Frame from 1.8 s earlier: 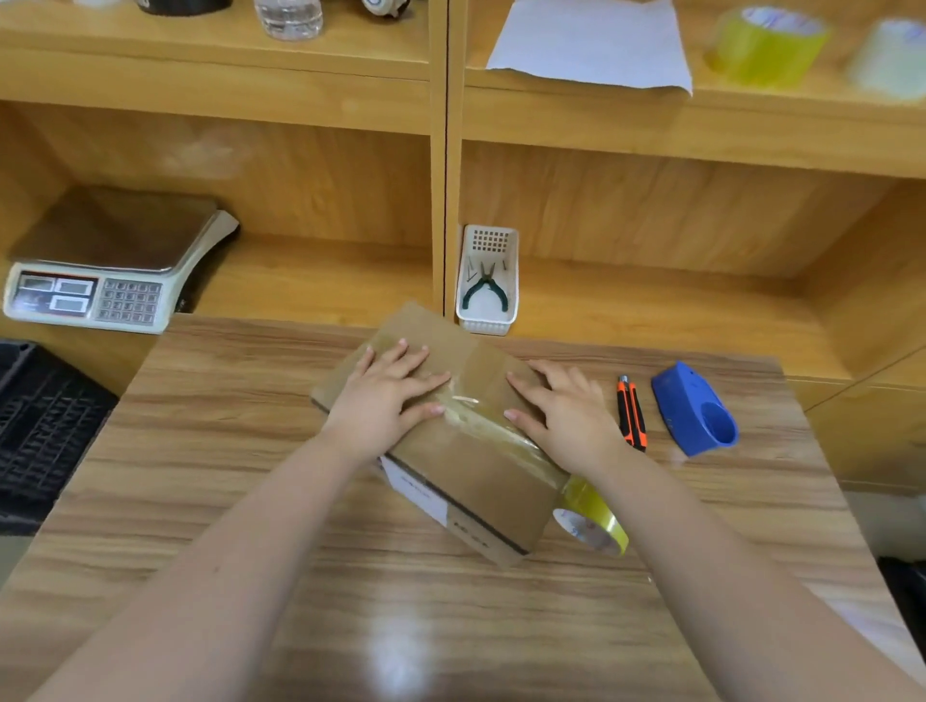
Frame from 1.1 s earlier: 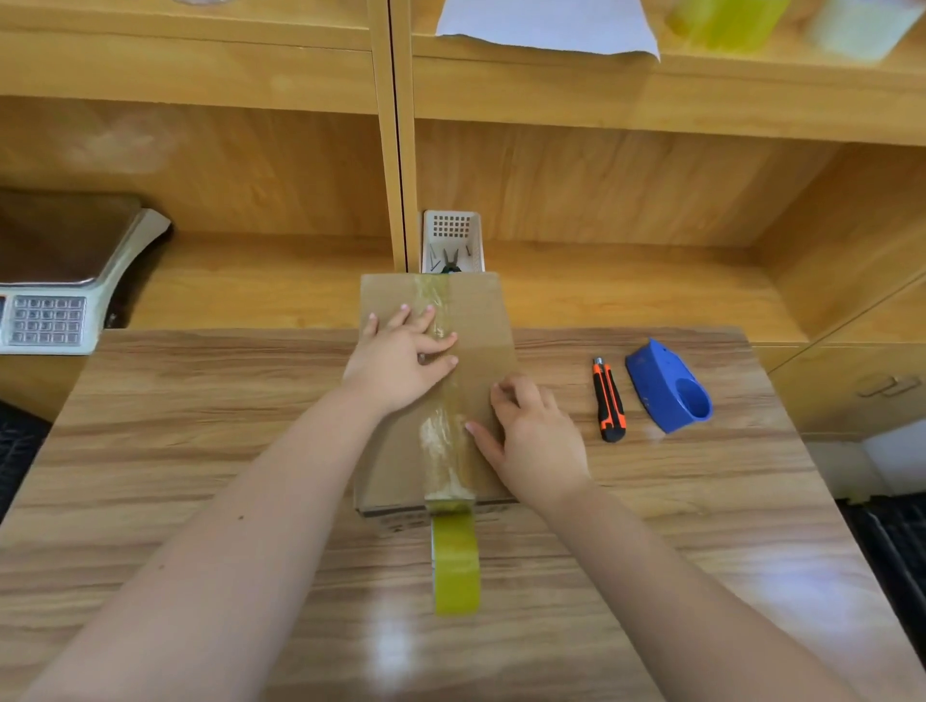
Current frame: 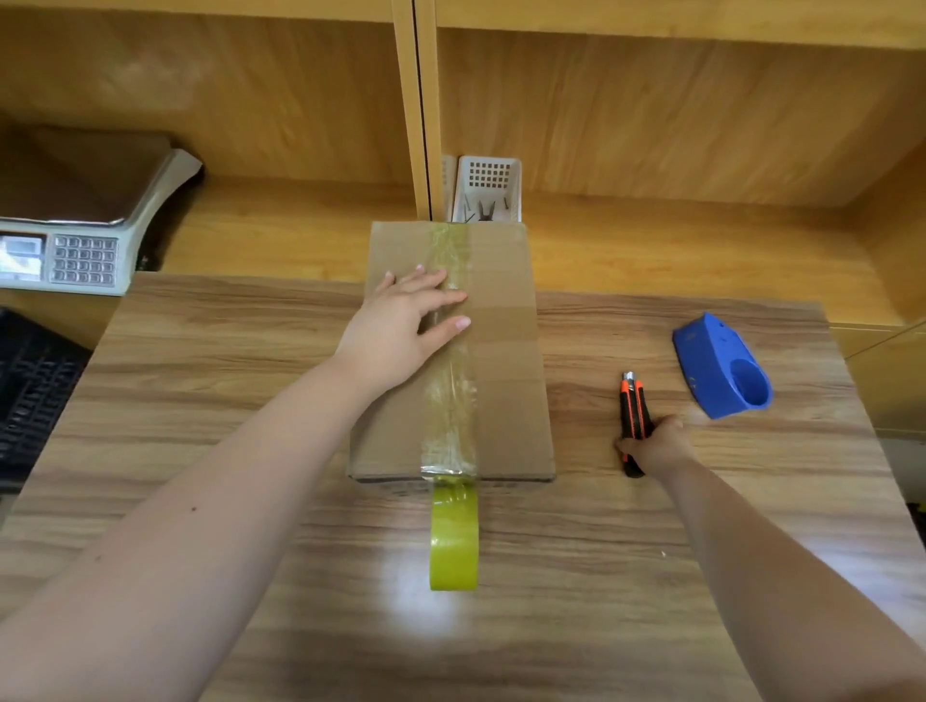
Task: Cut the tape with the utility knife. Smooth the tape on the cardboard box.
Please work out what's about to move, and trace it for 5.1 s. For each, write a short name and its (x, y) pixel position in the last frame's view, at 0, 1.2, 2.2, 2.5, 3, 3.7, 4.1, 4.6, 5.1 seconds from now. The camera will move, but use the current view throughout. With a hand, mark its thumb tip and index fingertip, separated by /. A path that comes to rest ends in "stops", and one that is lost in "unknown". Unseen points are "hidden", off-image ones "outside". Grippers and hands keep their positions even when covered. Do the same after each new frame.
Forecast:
yellow tape roll: (454, 541) (449, 557) (453, 582) (447, 586) (399, 587) (387, 602) stops
orange and black utility knife: (634, 423) (556, 524) (540, 537) (567, 549) (632, 594) (597, 612) stops
left hand: (465, 318)/(465, 288) (452, 563)/(446, 579) (458, 576)/(450, 594) (454, 587)/(442, 605) (402, 620)/(396, 614) (392, 453)/(399, 392) (442, 466)/(437, 385) (435, 479)/(427, 400) (449, 487)/(435, 391)
right hand: (619, 443)/(649, 436) (569, 541)/(598, 532) (532, 534)/(599, 527) (564, 551)/(631, 545) (647, 582)/(654, 619) (488, 479)/(489, 418) (447, 470)/(449, 410) (460, 473)/(453, 413) (457, 483)/(449, 416)

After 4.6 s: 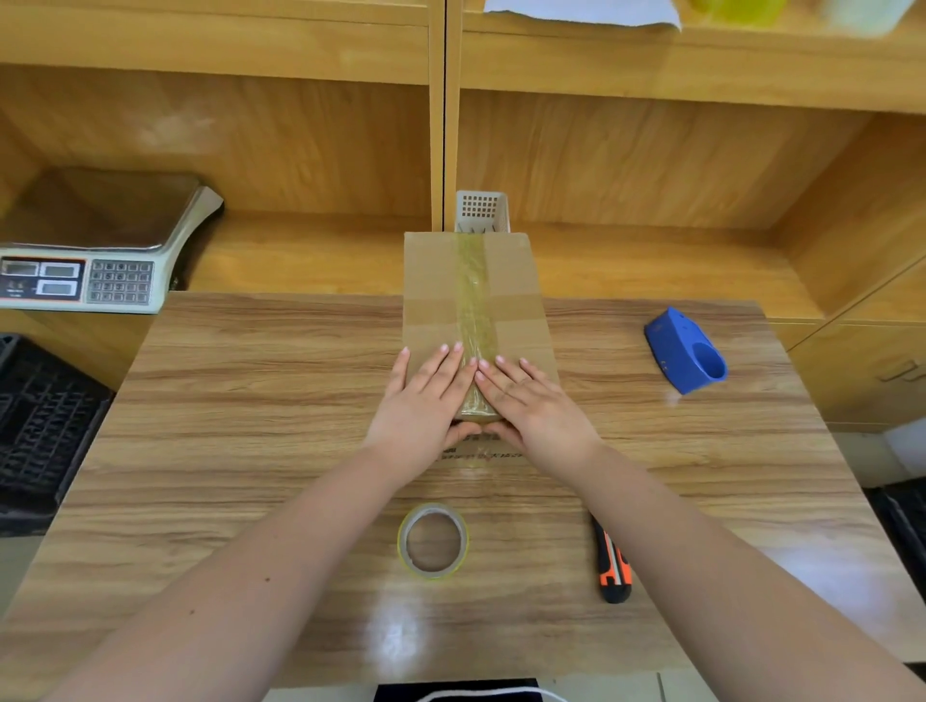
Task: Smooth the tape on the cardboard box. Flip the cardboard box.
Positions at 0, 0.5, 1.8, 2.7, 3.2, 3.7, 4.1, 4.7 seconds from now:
brown cardboard box: (477, 344) (477, 344) (458, 357) (472, 349) (464, 354) stops
yellow tape roll: (433, 541) (433, 541) (433, 541) (433, 541) (439, 535) (434, 520) (444, 510) (458, 380)
left hand: (471, 428)/(459, 368) (487, 427)/(469, 356) (474, 424)/(477, 380) (425, 363)/(408, 317) (458, 558)/(437, 551) (465, 546)/(442, 551) (459, 524)/(454, 515) (448, 368)/(441, 363)
right hand: (491, 423)/(483, 375) (489, 430)/(481, 376) (541, 413)/(501, 378) (544, 351)/(544, 311) (494, 534)/(482, 489) (458, 545)/(456, 496) (465, 509)/(461, 493) (451, 319)/(455, 326)

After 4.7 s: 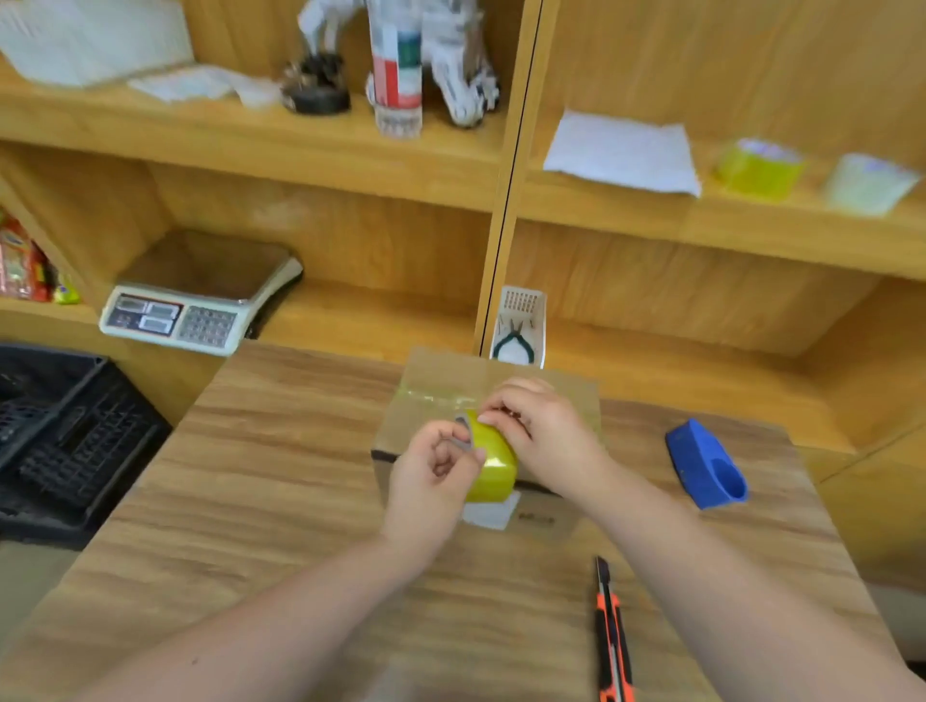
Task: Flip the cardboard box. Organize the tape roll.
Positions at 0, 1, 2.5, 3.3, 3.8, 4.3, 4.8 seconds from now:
yellow tape roll: (485, 457) (665, 172) (725, 114) (692, 127) (694, 141) (671, 121) (683, 156)
left hand: (478, 445)/(472, 440) (718, 122)/(633, 134) outside/(721, 6) outside/(699, 35) outside/(696, 41) outside/(676, 4) (706, 16)/(687, 38)
right hand: (486, 404)/(489, 410) (700, 32)/(689, 45) outside (738, 11)/outside (732, 29)/outside (726, 12)/(740, 21) (732, 27)/(739, 46)

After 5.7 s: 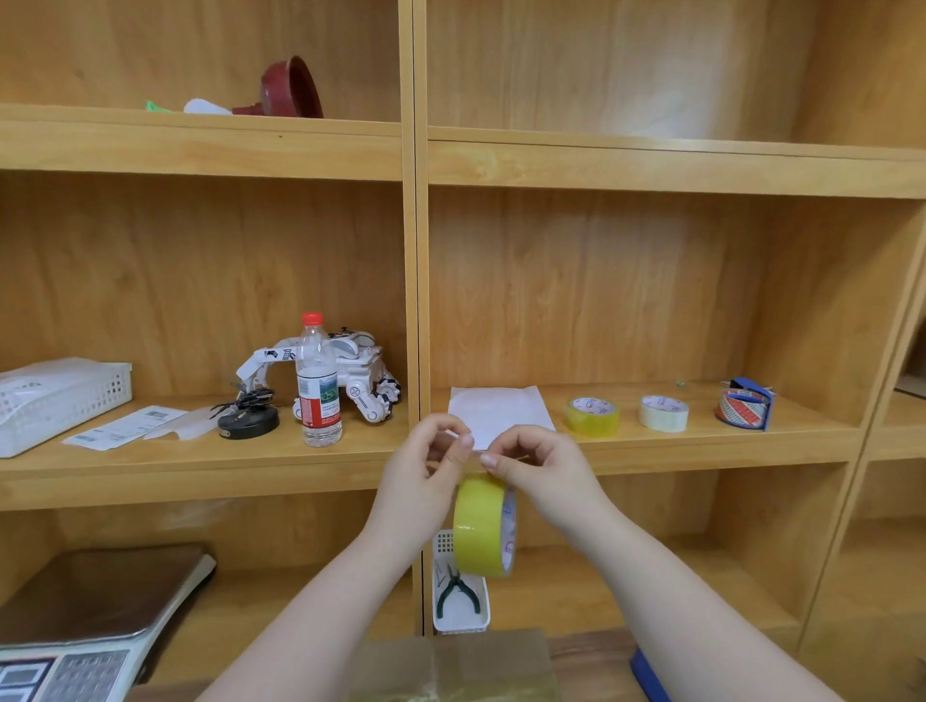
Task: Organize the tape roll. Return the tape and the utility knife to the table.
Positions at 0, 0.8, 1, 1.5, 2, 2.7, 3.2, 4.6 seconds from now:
yellow tape roll: (485, 525) (506, 539) (550, 560) (675, 620) (755, 693) (750, 689) stops
left hand: (475, 434)/(471, 440) (520, 528)/(496, 484) (560, 556)/(544, 510) (698, 643)/(683, 593) outside/(736, 636) (761, 700)/(730, 636) outside outside
right hand: (482, 461)/(489, 465) (511, 503)/(523, 504) (561, 535)/(572, 521) (700, 600)/(699, 603) (770, 688)/(782, 696) (768, 701)/(782, 683) outside outside

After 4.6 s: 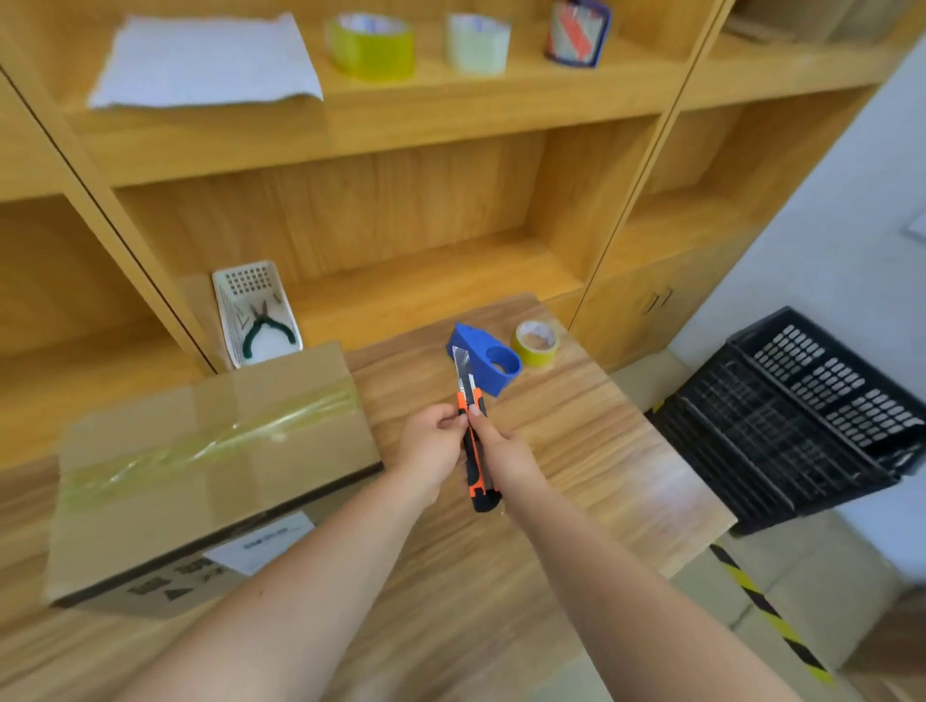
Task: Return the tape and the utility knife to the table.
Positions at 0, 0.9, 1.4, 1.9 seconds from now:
orange and black utility knife: (475, 434) (455, 389) (448, 363) (446, 380)
left hand: (462, 418)/(476, 415) (433, 365)/(439, 363) (432, 353)/(434, 349) (435, 367)/(427, 367)
right hand: (468, 408)/(459, 451) (453, 413)/(459, 397) (454, 388)/(460, 385) (449, 399)/(462, 377)

